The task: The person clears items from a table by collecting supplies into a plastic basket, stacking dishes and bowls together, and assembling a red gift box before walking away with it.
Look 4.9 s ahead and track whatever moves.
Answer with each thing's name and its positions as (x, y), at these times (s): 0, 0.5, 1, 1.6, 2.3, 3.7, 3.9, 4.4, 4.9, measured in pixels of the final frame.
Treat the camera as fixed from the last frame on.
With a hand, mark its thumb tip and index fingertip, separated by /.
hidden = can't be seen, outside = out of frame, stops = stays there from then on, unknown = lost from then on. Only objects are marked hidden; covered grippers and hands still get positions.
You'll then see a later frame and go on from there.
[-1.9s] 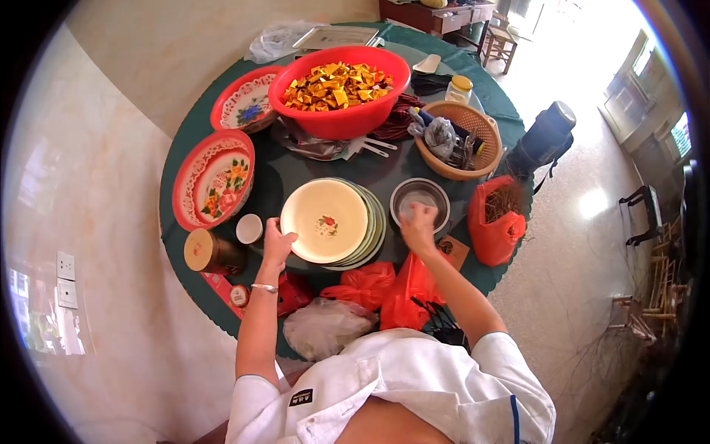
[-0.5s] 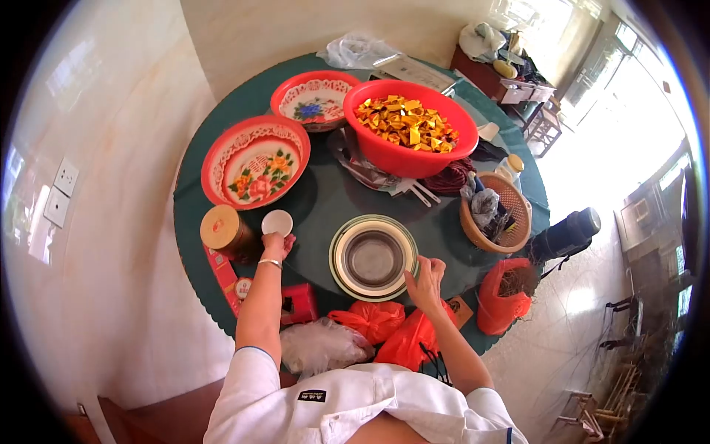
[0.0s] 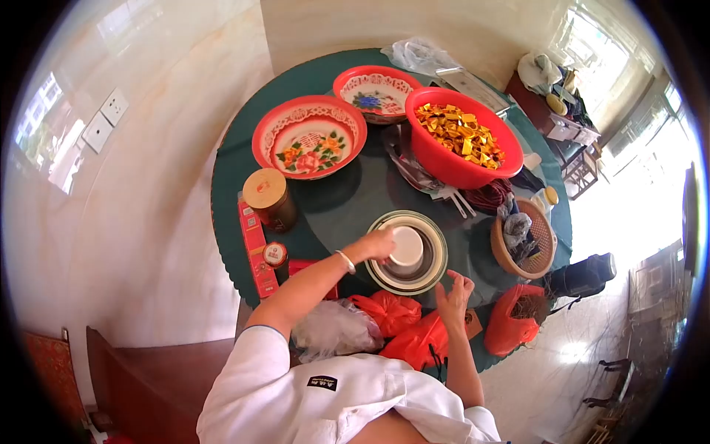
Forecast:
red gift box with gold characters: (311, 275) (311, 275) (311, 275) (311, 275) (321, 290) (347, 299) (349, 307) (347, 298) (346, 296)
left hand: (392, 244)/(390, 237) (401, 254)/(397, 243) (266, 252)/(259, 241) (300, 301)/(290, 281) (300, 311)/(302, 307) (346, 336)/(349, 335) (352, 341)/(355, 328) (350, 334)/(357, 335) (353, 333)/(360, 334)
right hand: (440, 286)/(451, 272) (446, 299)/(455, 286) (414, 305)/(415, 295) (349, 341)/(349, 335) (345, 343)/(347, 329) (338, 312)/(338, 306) (336, 313)/(334, 309) (337, 307)/(336, 303) (337, 306)/(336, 302)

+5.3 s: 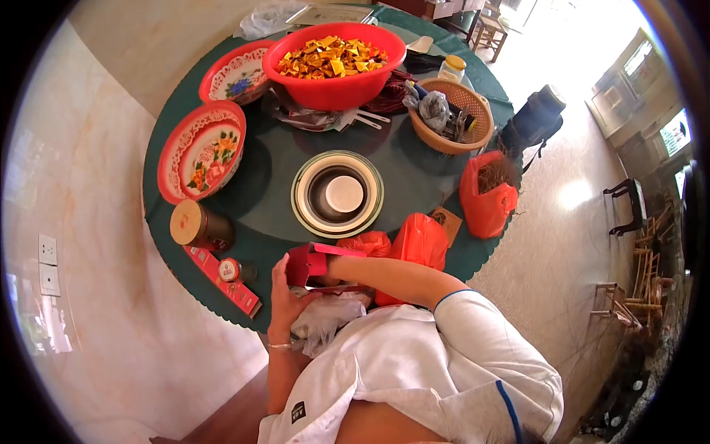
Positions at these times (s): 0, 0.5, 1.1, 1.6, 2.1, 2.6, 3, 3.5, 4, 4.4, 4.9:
red gift box with gold characters: (311, 268) (322, 257) (314, 266) (286, 278) (203, 331) (230, 351) (227, 354) (246, 378) (246, 363) (260, 355) (315, 289)
handful of wrapped candies: hidden hidden hidden hidden (311, 245) (296, 265) (256, 356) (252, 440) outside stops
left hand: (318, 291)/(292, 258) (306, 265)/(290, 241) (273, 262)/(274, 246) (238, 282)/(237, 259) (188, 348)/(188, 318) (205, 367)/(200, 335) (232, 386)/(220, 355) (275, 412)/(258, 389) (255, 395)/(241, 370) (231, 363)/(229, 334) (282, 303)/(292, 272)
right hand: (304, 278)/(302, 274) (312, 247)/(312, 246) (297, 254)/(286, 261) (276, 262)/(264, 272) (295, 216)/(285, 235) (292, 238)/(265, 244) (221, 357)/(224, 382) outside outside (319, 408)/(285, 419) (352, 324)/(331, 300)

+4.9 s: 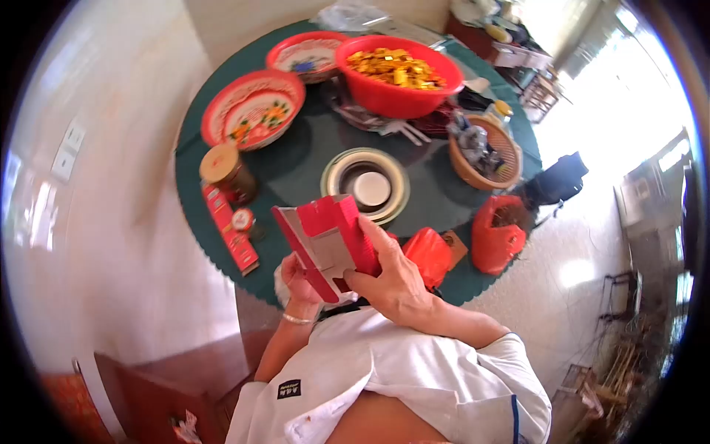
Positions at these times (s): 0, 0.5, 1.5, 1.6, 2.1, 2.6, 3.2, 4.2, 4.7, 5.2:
red gift box with gold characters: (330, 246) (442, 217) (467, 215) (473, 214) (514, 206) (530, 209) (418, 223) (381, 241) (374, 234) (389, 239)
left hand: (290, 255)/(310, 230) (304, 251)/(306, 235) (316, 253)/(313, 240) (315, 254)/(311, 241) (309, 253)/(305, 243) (293, 258)/(289, 247) (371, 247)/(383, 234) (346, 256)/(356, 240) (340, 251)/(349, 235) (354, 254)/(369, 239)
right hand: (355, 284)/(346, 252) (447, 256)/(470, 234) (472, 250)/(483, 249) (478, 247)/(488, 252) (523, 239)/(534, 236) (539, 232)/(553, 227) (443, 252)/(444, 238) (445, 240)/(445, 232) (449, 234)/(454, 233) (465, 205)/(472, 212)

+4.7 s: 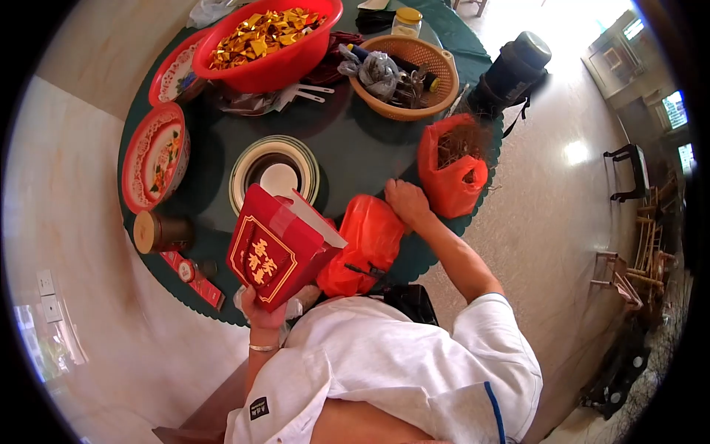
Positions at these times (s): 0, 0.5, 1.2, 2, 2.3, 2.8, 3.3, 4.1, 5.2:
red gift box with gold characters: (281, 248) (297, 248) (278, 284) (262, 296) (263, 294) (268, 300) (236, 309) (209, 326) (223, 297)
brown cardboard card: (399, 213) (351, 251) hidden hidden hidden (273, 296) (238, 303) (213, 322) (227, 294)
dried root twig: hidden (355, 148) (269, 230) (213, 299) (209, 306) (478, 146) hidden hidden hidden
red plastic bag: (365, 241) (365, 241) (365, 241) (365, 241) (365, 241) (365, 241) (365, 241) (365, 241) (362, 257)
left hand: (248, 287)/(258, 260) (264, 283)/(278, 256) (253, 308)/(266, 265) (241, 314)/(250, 274) (242, 312)/(250, 276) (254, 334)/(262, 301) (236, 331)/(241, 297) (223, 353)/(221, 320) (219, 322)/(226, 290)
right hand: (389, 191)/(395, 188) (338, 199)/(354, 201) (266, 305)/(264, 295) (256, 328)/(229, 313) (246, 342)/(219, 327) (486, 155)/(490, 150) (454, 149)/(455, 149) (394, 173)/(390, 170) (412, 252)/(408, 248)

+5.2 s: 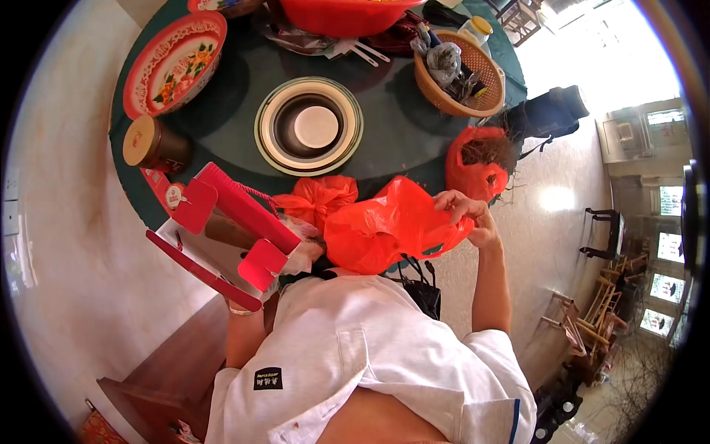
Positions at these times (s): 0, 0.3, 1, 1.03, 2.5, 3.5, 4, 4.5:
red gift box with gold characters: (224, 235) (222, 230) (224, 260) (225, 262) (557, 273) (605, 169) (609, 137) (624, 136)
brown cardboard card: (227, 232) (226, 226) (225, 259) (226, 261) hidden hidden hidden hidden
red plastic bag: (394, 225) (387, 222) (372, 218) (373, 216) (373, 212) (373, 212) (373, 212) hidden
left hand: (214, 265)/(227, 228) (215, 257)/(231, 222) (208, 292)/(213, 247) (208, 294)/(212, 249) (522, 292)/(530, 258) (559, 173)/(556, 164) (563, 174)/(557, 168) (599, 143)/(596, 140)
right hand: (460, 231)/(456, 227) (456, 225)/(453, 215) (365, 229)/(347, 221) (364, 228)/(346, 220) (556, 306)/(592, 278) (605, 185)/(620, 170) (607, 148)/(618, 136) (622, 146)/(631, 137)

